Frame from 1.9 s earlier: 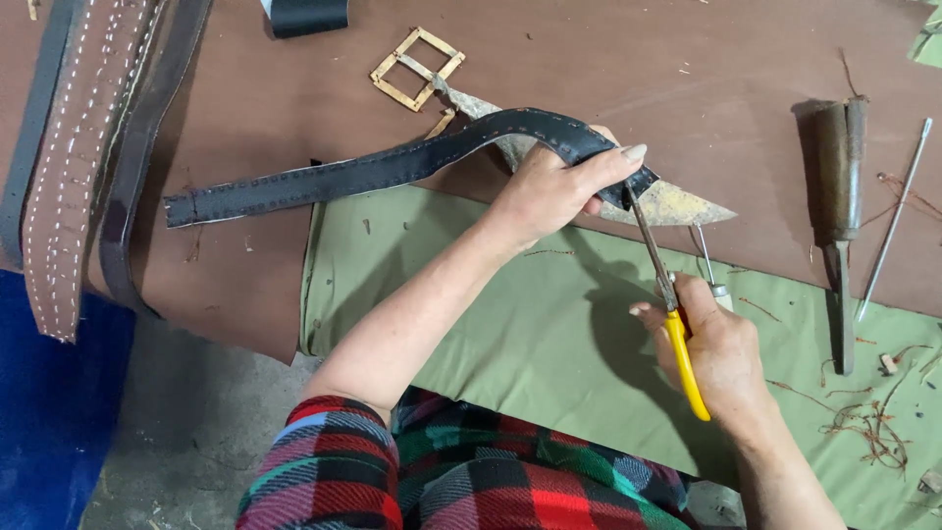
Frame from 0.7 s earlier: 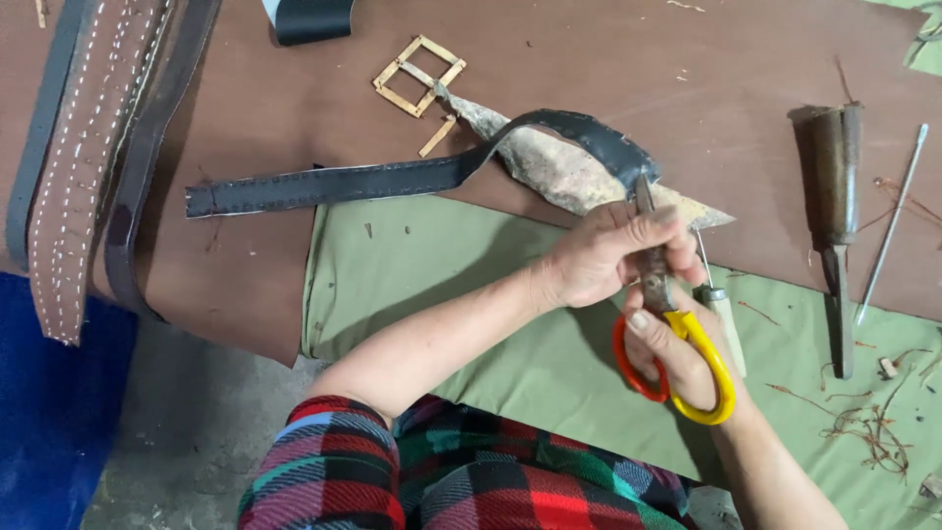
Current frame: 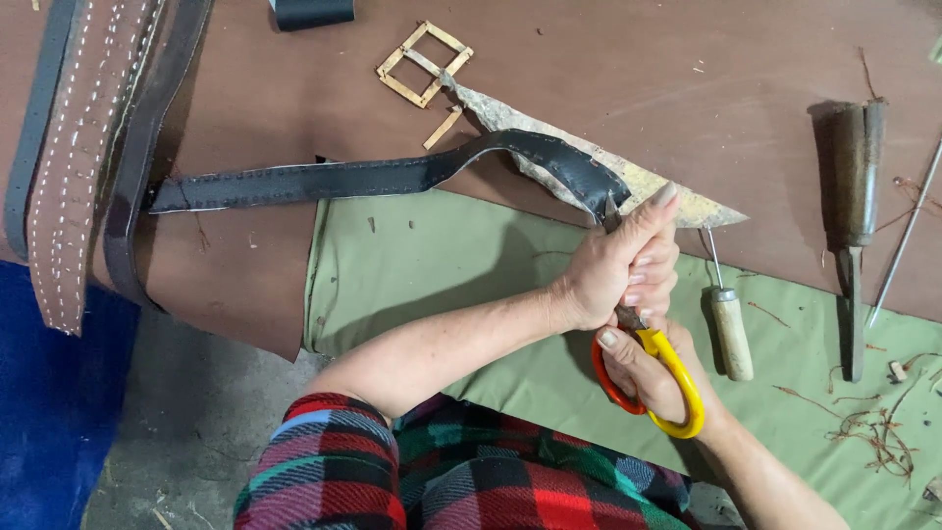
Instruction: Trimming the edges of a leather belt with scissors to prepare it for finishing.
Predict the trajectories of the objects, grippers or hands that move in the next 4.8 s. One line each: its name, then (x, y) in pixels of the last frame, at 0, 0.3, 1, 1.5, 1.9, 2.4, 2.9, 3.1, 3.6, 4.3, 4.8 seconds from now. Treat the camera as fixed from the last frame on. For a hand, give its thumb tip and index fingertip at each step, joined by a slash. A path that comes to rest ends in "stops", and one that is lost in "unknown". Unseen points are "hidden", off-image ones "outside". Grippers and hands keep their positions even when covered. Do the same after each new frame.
black stitched leather belt: (415, 174) (421, 175) (441, 168) (432, 177) (434, 173) (437, 174) (438, 176) (436, 157) (446, 148) (432, 155) (434, 162)
scissors with red and yellow handles: (633, 317) (660, 307) (684, 300) (691, 302) (695, 297) (697, 293) (706, 288) (700, 291) stops
left hand: (668, 182)/(638, 264) (677, 173)/(650, 240) (658, 153)/(670, 171) (641, 141)/(648, 165) (640, 145)/(647, 168) (647, 151)/(655, 172) (645, 154)/(659, 166) (640, 174)/(654, 157) (654, 152)/(643, 180) (641, 153)/(651, 165) (644, 154)/(689, 164)
right hand: (604, 333)/(620, 377) (634, 324)/(635, 352) (683, 322)/(657, 320) (766, 347)/(652, 322) (764, 310)/(654, 331) (769, 300)/(666, 333) (776, 292)/(680, 336) (767, 289)/(686, 336) (762, 295)/(670, 334) (759, 305)/(665, 338) (755, 302)/(666, 344)

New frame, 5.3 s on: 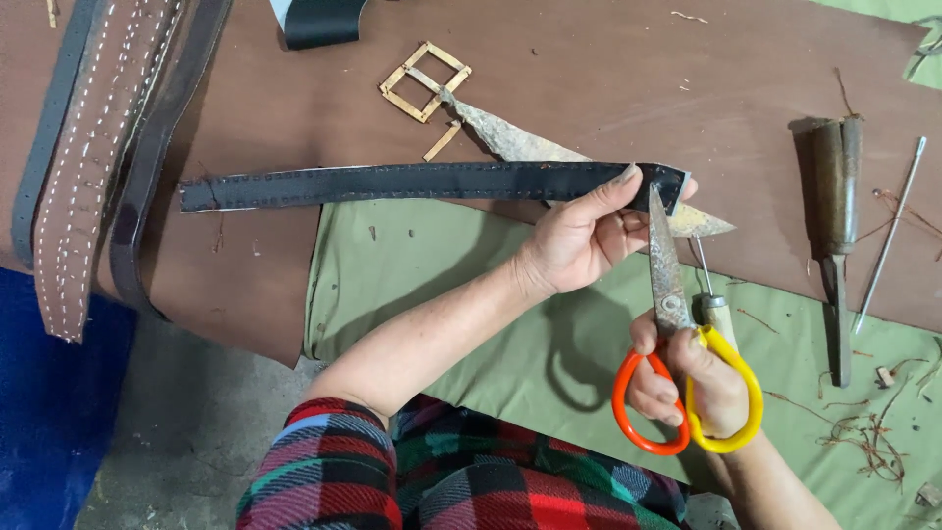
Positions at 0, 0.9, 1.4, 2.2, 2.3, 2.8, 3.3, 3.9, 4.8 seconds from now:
black stitched leather belt: (433, 181) (406, 177) (448, 163) (421, 152) (420, 152) (425, 155) (431, 156) (439, 148) (439, 158)
scissors with red and yellow handles: (673, 312) (641, 325) (693, 298) (677, 312) (671, 315) (679, 302) stops
left hand: (636, 175)/(682, 186) (680, 220)/(649, 285) (655, 172)/(663, 199) (625, 156)/(629, 181) (618, 149)/(624, 175) (629, 162)/(644, 156) (634, 165)/(648, 152) (637, 176)/(590, 206) (636, 165)/(630, 198)
right hand: (686, 332)/(644, 352) (631, 345)/(618, 361) (698, 315)/(659, 322) (773, 361)/(633, 338) (698, 353)/(628, 331) (691, 322)/(647, 313) (692, 323)/(648, 311) (670, 327)/(646, 319) (694, 325)/(641, 322)

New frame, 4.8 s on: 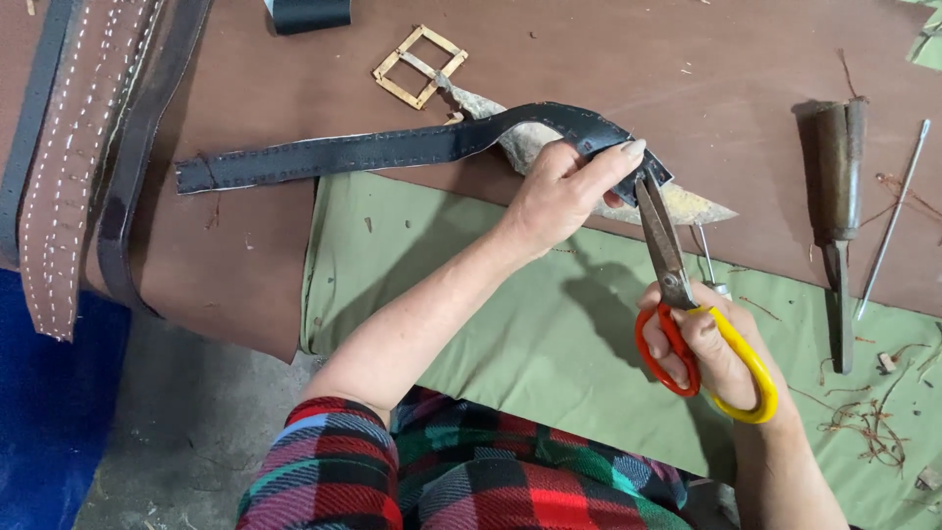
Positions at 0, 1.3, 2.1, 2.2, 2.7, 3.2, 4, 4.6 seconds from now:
scissors with red and yellow handles: (676, 291) (678, 294) (676, 295) (679, 297) (675, 290) (675, 290) (636, 316) (670, 292)
left hand: (637, 149)/(631, 184) (641, 145)/(648, 170) (643, 157)/(652, 182) (643, 152)/(646, 185) (640, 148)/(629, 191) (655, 174)/(646, 206) (682, 214)/(644, 272) (650, 281)/(647, 241)
right hand: (697, 312)/(642, 310) (655, 329)/(653, 292) (663, 335)/(649, 309) (661, 330)/(653, 304) (685, 320)/(647, 307) (676, 321)/(644, 310) (609, 335)/(613, 361) (642, 302)/(638, 307)

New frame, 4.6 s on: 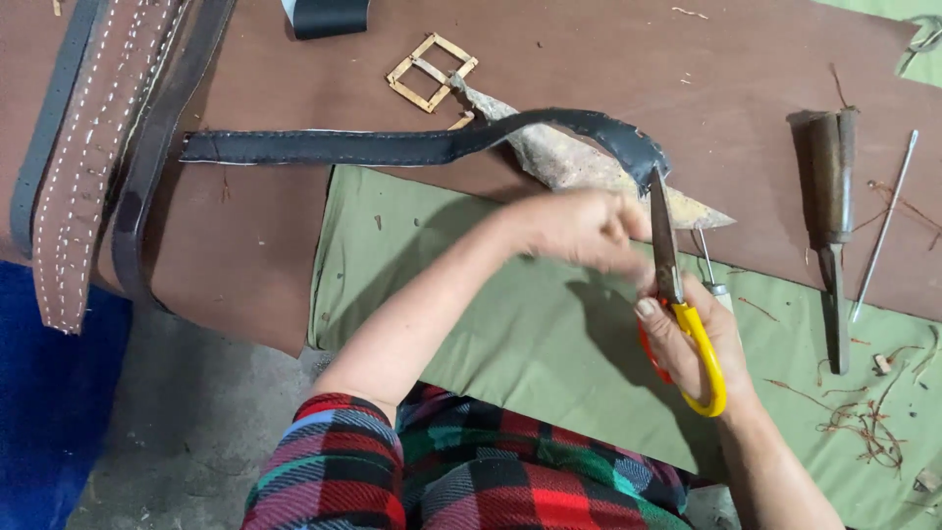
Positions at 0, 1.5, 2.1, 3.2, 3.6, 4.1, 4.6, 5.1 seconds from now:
black stitched leather belt: (439, 146) (445, 145) (441, 126) (443, 124) (450, 122) (446, 128) (409, 119) (402, 126)
scissors with red and yellow handles: (671, 289) (675, 280) (682, 283) (668, 290) (670, 284) (667, 286) (629, 290) (677, 266)
left hand: (653, 275)/(649, 239) (651, 148)/(654, 158) (649, 154)/(655, 144) (652, 169)/(663, 156) (655, 166)/(665, 151) (649, 170)/(661, 159) (615, 156)/(618, 153) (601, 162)/(607, 155)
right hand: (644, 298)/(641, 303) (719, 294)/(634, 305) (738, 290)/(646, 307) (646, 307)/(644, 308) (691, 292)/(637, 308) (669, 293)/(634, 306) (618, 312)/(614, 316) (665, 317)/(666, 259)

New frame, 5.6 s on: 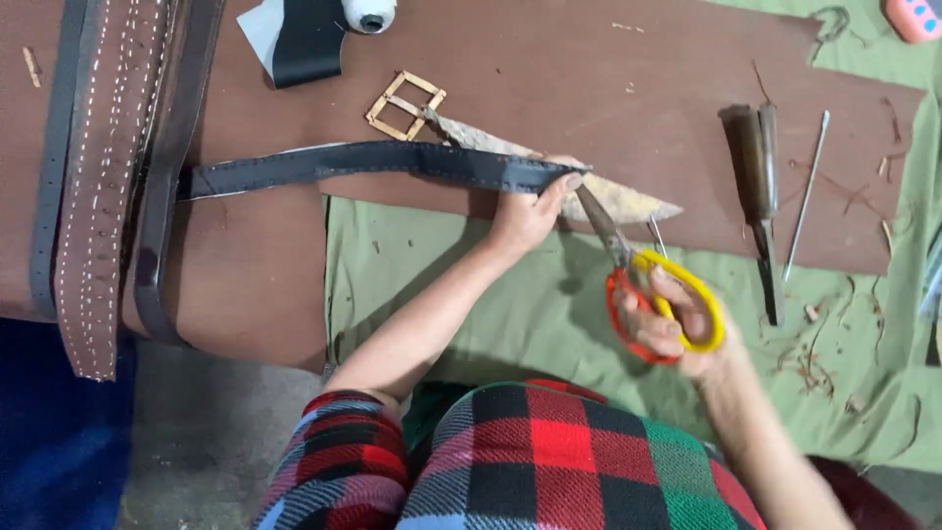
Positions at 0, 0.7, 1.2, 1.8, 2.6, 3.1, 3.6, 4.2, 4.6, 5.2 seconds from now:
scissors with red and yellow handles: (624, 258) (612, 263) (646, 241) (597, 264) (623, 251) (625, 249) (623, 247) (614, 251) (606, 245) (613, 257)
right hand: (642, 284)/(624, 272) (616, 299)/(615, 254) (658, 287)/(646, 238) (634, 278)/(604, 285) (627, 277)/(619, 247) (637, 273)/(618, 256) (635, 278)/(623, 230) (618, 277)/(611, 241) (605, 283)/(611, 240) (611, 289)/(630, 254)

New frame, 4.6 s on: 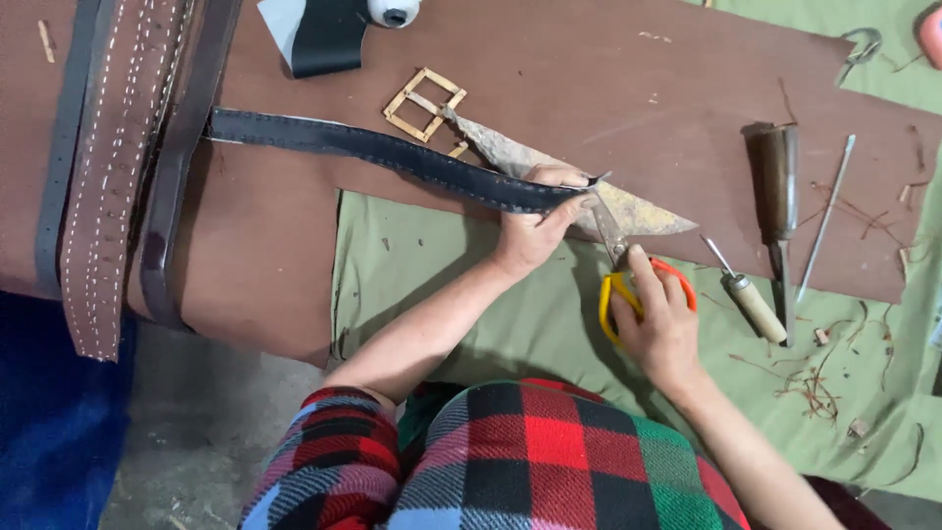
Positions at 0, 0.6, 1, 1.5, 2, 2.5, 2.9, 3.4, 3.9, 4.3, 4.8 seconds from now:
black stitched leather belt: (400, 156) (415, 156) (406, 144) (406, 146) (412, 139) (408, 140) (405, 149) stops
scissors with red and yellow handles: (620, 256) (626, 268) (621, 275) (624, 262) stops
right hand: (617, 293)/(626, 251) (622, 299)/(644, 265) (654, 302)/(621, 290) (630, 296)/(632, 250) (608, 300)/(629, 250) (643, 277)/(597, 267) (619, 298)/(625, 252) (620, 279)/(613, 286) (612, 291)/(617, 269) (603, 289)/(612, 255) (615, 280)/(617, 294)

